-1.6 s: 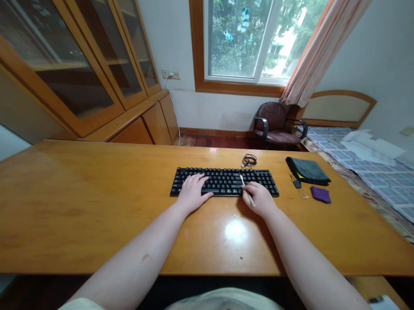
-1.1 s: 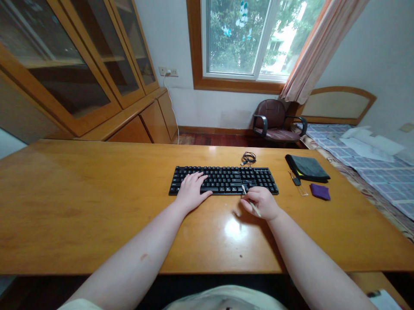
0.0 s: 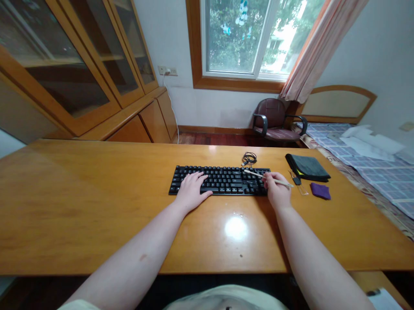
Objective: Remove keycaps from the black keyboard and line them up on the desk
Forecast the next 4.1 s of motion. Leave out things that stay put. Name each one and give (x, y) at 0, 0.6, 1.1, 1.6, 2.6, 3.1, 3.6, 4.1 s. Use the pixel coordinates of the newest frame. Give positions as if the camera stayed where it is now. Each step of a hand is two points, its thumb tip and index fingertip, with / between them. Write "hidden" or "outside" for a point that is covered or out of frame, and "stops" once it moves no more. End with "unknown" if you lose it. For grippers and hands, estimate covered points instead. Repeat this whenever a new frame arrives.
white toothbrush: (267, 177) (260, 165) (265, 168) (271, 166) (270, 164) (236, 162) (228, 176) (228, 176)
right hand: (268, 175)/(264, 178) (257, 164)/(259, 166) (262, 167)/(264, 170) (268, 166)/(270, 170) (264, 161)/(264, 162) (234, 156)/(234, 161) (223, 174)/(226, 179) (223, 175)/(227, 180)

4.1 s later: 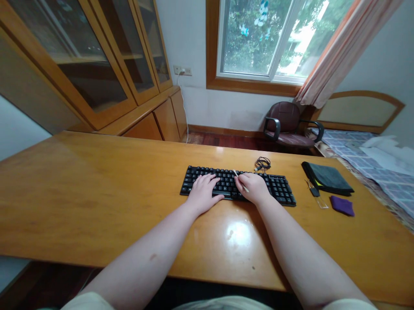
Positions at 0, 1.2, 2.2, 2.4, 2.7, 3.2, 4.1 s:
white toothbrush: (241, 181) (221, 182) (239, 170) (244, 170) (261, 170) (266, 169) (199, 166)
right hand: (236, 178)/(239, 185) (219, 182)/(217, 184) (241, 167)/(240, 171) (248, 166)/(247, 173) (265, 165)/(265, 171) (273, 162)/(271, 167) (215, 202)/(211, 192)

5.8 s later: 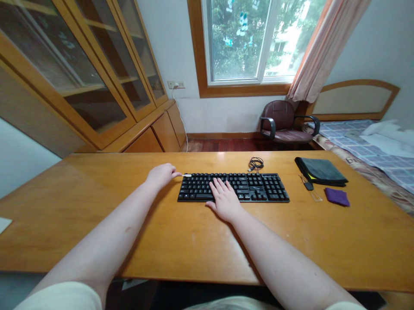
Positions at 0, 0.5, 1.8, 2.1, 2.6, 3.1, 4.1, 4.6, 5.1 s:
white toothbrush: (173, 174) (164, 171) (175, 166) (169, 166) (175, 184) (170, 185) (174, 192) (172, 209) (192, 198)
left hand: (182, 175)/(173, 177) (175, 172)/(165, 175) (181, 167)/(180, 168) (177, 166)/(174, 168) (176, 183)/(175, 191) (172, 182)/(172, 189) (178, 189)/(176, 195) (175, 207)/(173, 216) (193, 197)/(194, 198)

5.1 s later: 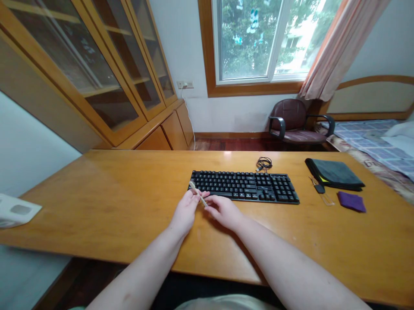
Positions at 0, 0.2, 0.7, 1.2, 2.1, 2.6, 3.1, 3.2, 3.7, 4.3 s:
white toothbrush: (199, 195) (203, 197) (208, 201) (212, 200) (312, 213) (324, 213) (324, 203) (323, 201) (226, 165) (217, 170)
left hand: (200, 194)/(201, 195) (183, 186)/(185, 184) (193, 195)/(197, 184) (192, 199)/(200, 189) (190, 200)/(199, 189) (190, 199)/(199, 190) (193, 198)/(199, 189) (194, 197)/(199, 189) (204, 197)/(209, 188) (204, 197)/(209, 188)
right hand: (206, 209)/(202, 203) (209, 202)/(205, 201) (207, 206)/(201, 201) (219, 203)/(210, 198) (319, 220)/(313, 216) (334, 220)/(328, 215) unknown

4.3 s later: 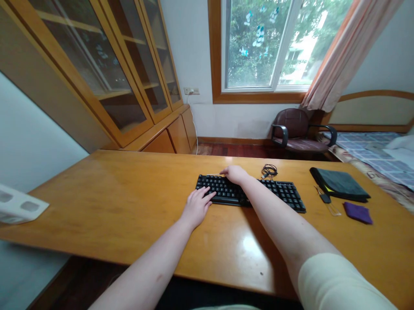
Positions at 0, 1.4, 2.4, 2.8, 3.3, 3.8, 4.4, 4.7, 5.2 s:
white toothbrush: (223, 175) (340, 188) (385, 228) (382, 227) (381, 230) (380, 234) stops
black keyboard: (248, 193) (248, 193) (248, 193) (248, 193) (248, 193) (248, 193) (249, 192) (257, 195) (266, 206)
black wire keycap puller: (325, 198) (325, 198) (325, 198) (325, 198) (325, 198) (322, 196) (306, 191) (316, 193) (327, 197)
left hand: (210, 201)/(215, 193) (210, 201)/(215, 192) (211, 201)/(215, 192) (211, 201)/(215, 192) (211, 201)/(215, 192) (201, 193)/(195, 180) (197, 189)/(196, 178) (202, 192)/(202, 183) (210, 199)/(208, 187)
right hand: (226, 173)/(221, 173) (339, 193)/(337, 189) (388, 232)/(383, 232) (381, 230)/(379, 228) (342, 205)/(345, 199) (319, 199)/(325, 199) (301, 191)/(296, 190) (310, 193)/(306, 193) (324, 199)/(323, 203)

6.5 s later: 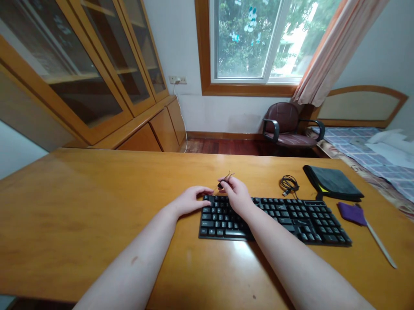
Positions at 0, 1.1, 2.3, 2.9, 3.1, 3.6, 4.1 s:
black wire keycap puller: (222, 184) (210, 184) (212, 186) (218, 180) (216, 182) (218, 180) (216, 184)
black keycap: (206, 197) hidden hidden (207, 189) (207, 190) (207, 188) (204, 194)
left hand: (210, 203)/(214, 192) (208, 202)/(210, 195) (209, 198)/(211, 196) (210, 193)/(211, 186) (210, 193)/(211, 188) (210, 190)/(211, 186) (204, 191)/(207, 190)
right hand: (222, 181)/(218, 180) (210, 184)/(207, 185) (210, 188)/(211, 192) (214, 182)/(210, 185) (212, 184)/(209, 186) (214, 182)/(210, 185) (212, 187)/(206, 188)

